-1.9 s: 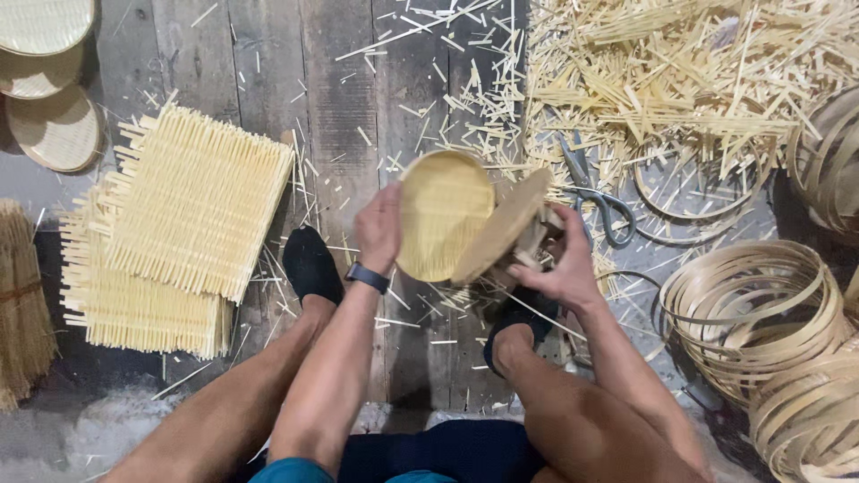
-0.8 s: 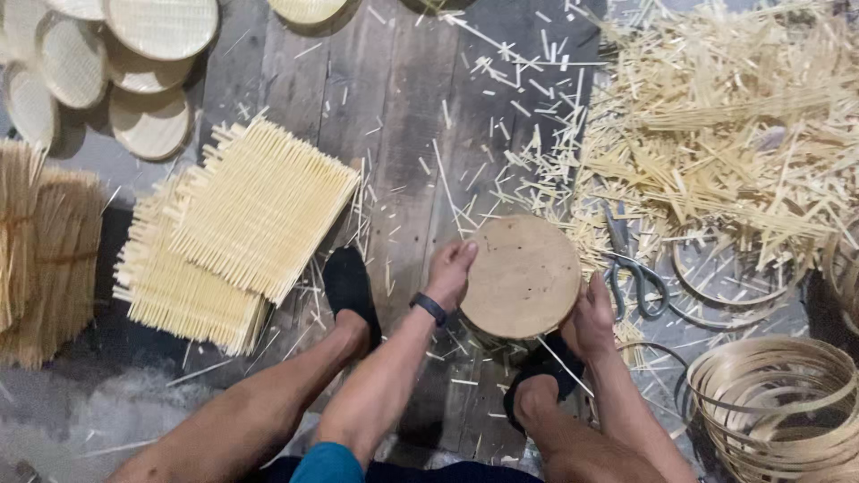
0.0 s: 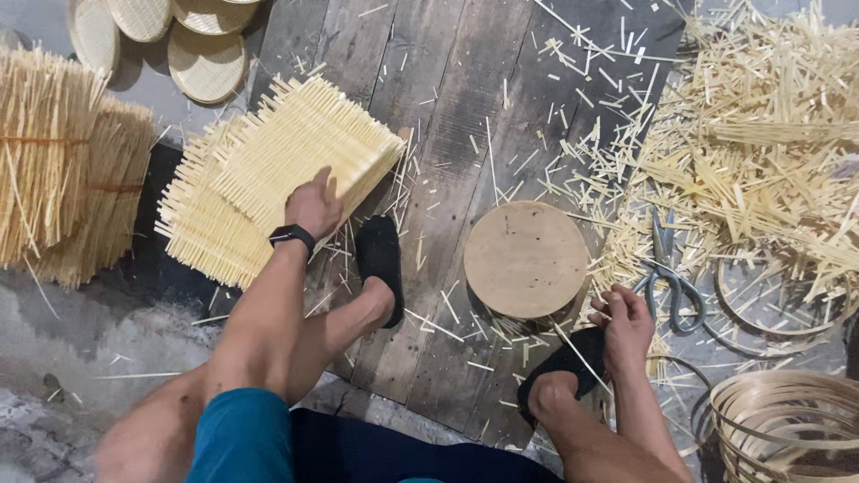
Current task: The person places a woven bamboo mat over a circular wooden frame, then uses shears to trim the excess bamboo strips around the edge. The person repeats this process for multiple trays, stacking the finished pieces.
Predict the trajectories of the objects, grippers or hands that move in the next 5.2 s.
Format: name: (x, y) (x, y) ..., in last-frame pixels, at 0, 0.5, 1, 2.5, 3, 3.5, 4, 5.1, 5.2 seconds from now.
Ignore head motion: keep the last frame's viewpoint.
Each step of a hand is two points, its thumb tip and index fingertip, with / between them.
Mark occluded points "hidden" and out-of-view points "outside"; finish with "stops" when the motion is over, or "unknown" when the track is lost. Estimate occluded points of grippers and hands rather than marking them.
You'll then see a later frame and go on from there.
woven bamboo mat: (306, 158) (318, 156) (315, 145) (516, 262) (555, 263) stops
thin bamboo hoop: (765, 309) (765, 309) (765, 309) (785, 323) outside (618, 328) (564, 265) (554, 270) (550, 273)
left hand: (336, 194)/(328, 169) (357, 192)/(350, 188) (342, 163)/(343, 147) (480, 253)/(462, 231) (646, 274)/(647, 230) (510, 201)/(507, 241) (494, 211)/(493, 213) (492, 241)/(488, 233) (492, 244)/(486, 236)
right hand: (615, 296)/(613, 288) (610, 293)/(601, 290) (620, 290)/(610, 290) (734, 345)/(740, 340) outside (777, 263)/(724, 303) (645, 270)/(653, 264) (619, 280)/(630, 273) (617, 281)/(627, 275)

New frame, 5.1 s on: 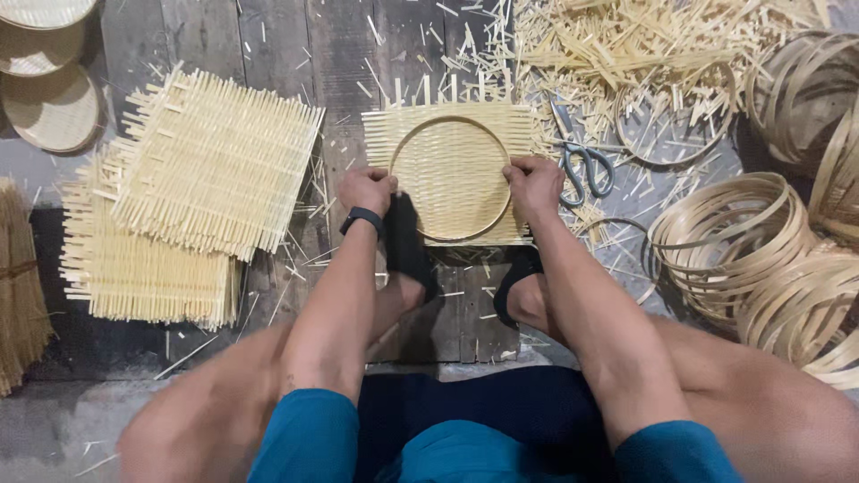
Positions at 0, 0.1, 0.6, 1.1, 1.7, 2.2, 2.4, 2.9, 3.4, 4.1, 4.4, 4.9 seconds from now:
round wooden mold: hidden hidden hidden hidden hidden hidden hidden hidden hidden (469, 163) (440, 180) (435, 166)
woven bamboo mat: (450, 172) (450, 172) (450, 172) (455, 169) (447, 168) (444, 183) (444, 185) (446, 187) (438, 189) (469, 177) (440, 180) (435, 166)
thin bamboo hoop: (451, 178) (450, 182) (447, 185) (453, 178) (446, 170) (444, 182) (444, 183) (444, 182) (438, 187) (440, 184) (440, 183) (434, 169)
metal shears: (576, 153) (576, 153) (576, 153) (576, 153) (576, 153) (576, 153) (576, 153) (576, 153) (576, 153) (564, 162) (550, 170) (556, 213)
left hand: (393, 182)/(386, 177) (393, 184)/(386, 179) (392, 191)/(386, 187) (430, 133)/(427, 123) (428, 116)/(429, 118) (427, 118)/(422, 133) (427, 120)/(423, 134) (406, 127)/(386, 120) (389, 155)/(389, 169) (484, 212)/(481, 224) (397, 233)/(423, 234) (452, 183)/(418, 138)
right hand: (508, 169)/(514, 161) (506, 170)/(513, 163) (505, 172)/(511, 163) (418, 239)/(419, 195) (445, 114)/(443, 102) (459, 121)/(469, 139) (465, 119)/(471, 144) (410, 115)/(420, 131) (413, 108)/(422, 111) (572, 194)/(582, 185) (556, 203)/(575, 178) (545, 229)/(559, 232)

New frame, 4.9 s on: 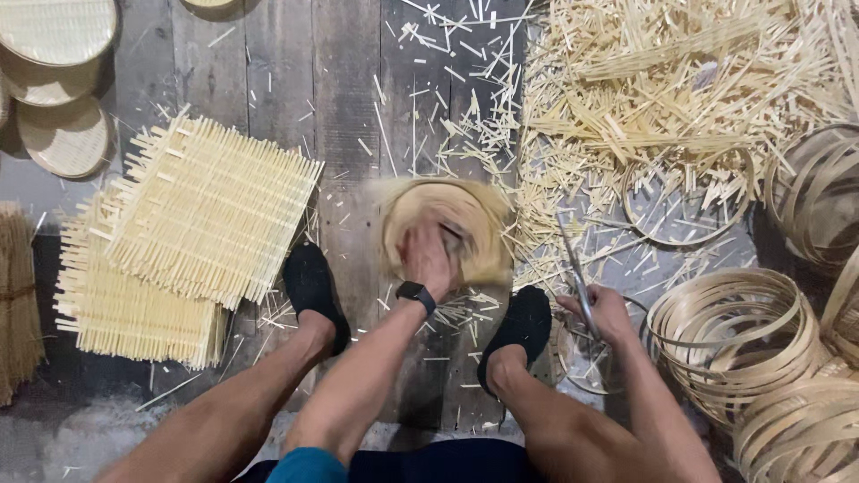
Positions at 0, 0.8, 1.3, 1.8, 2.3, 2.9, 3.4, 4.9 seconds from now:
round wooden mold: (443, 231) (472, 249) (478, 258) (470, 257) stops
woven bamboo mat: (443, 231) (465, 255) (468, 263) (461, 259) (456, 256) (460, 250) (464, 248) (460, 259)
thin bamboo hoop: (442, 233) (466, 254) (468, 262) (462, 261) (459, 256) (461, 252) (465, 251) (460, 259)
metal shears: (578, 279) (538, 243) (531, 235) (529, 236) (538, 234) (533, 235) (531, 239) (556, 253)
left hand: (459, 251)/(426, 200) (481, 274)/(442, 217) (477, 293)/(466, 220) (475, 293)/(467, 223) (461, 283)/(462, 222) (494, 267)/(431, 227) (483, 284)/(447, 217) (475, 296)/(478, 233)
right hand: (562, 300)/(578, 301) (545, 263)/(567, 249) (546, 254)/(566, 241) (549, 245)/(560, 234) (548, 253)/(569, 237) (532, 259)/(562, 236) (528, 247)/(555, 230) (558, 248)/(567, 235)

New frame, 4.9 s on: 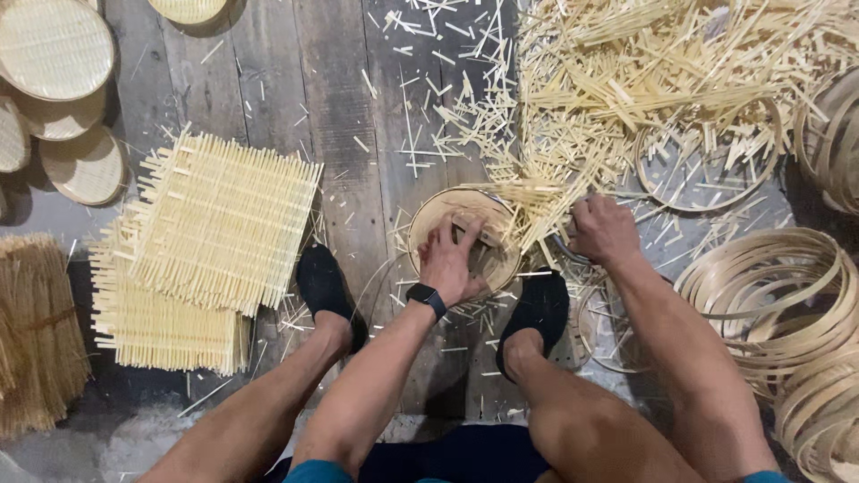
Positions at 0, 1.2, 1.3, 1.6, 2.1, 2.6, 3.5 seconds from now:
round wooden mold: (470, 241) (476, 258) (476, 258) (476, 258) (476, 258) (474, 258) (473, 236)
woven bamboo mat: (464, 244) (476, 256) (476, 256) (476, 256) (476, 256) (474, 256) (465, 205)
thin bamboo hoop: (464, 244) (476, 256) (476, 256) (476, 256) (476, 256) (474, 256) (463, 211)
metal shears: (561, 231) (604, 202) (592, 188) stops
left hand: (483, 281)/(481, 216) (475, 206)/(464, 186) (478, 207)/(468, 195) (491, 211)/(484, 202) (417, 225)/(413, 226) (425, 246)/(419, 243) (433, 252)/(430, 236)
right hand: (571, 224)/(580, 209) (585, 220)/(630, 187) (559, 237)/(572, 231) (526, 253)/(529, 251) (599, 160)/(602, 145) (525, 258)/(527, 259) (493, 257)/(518, 218)

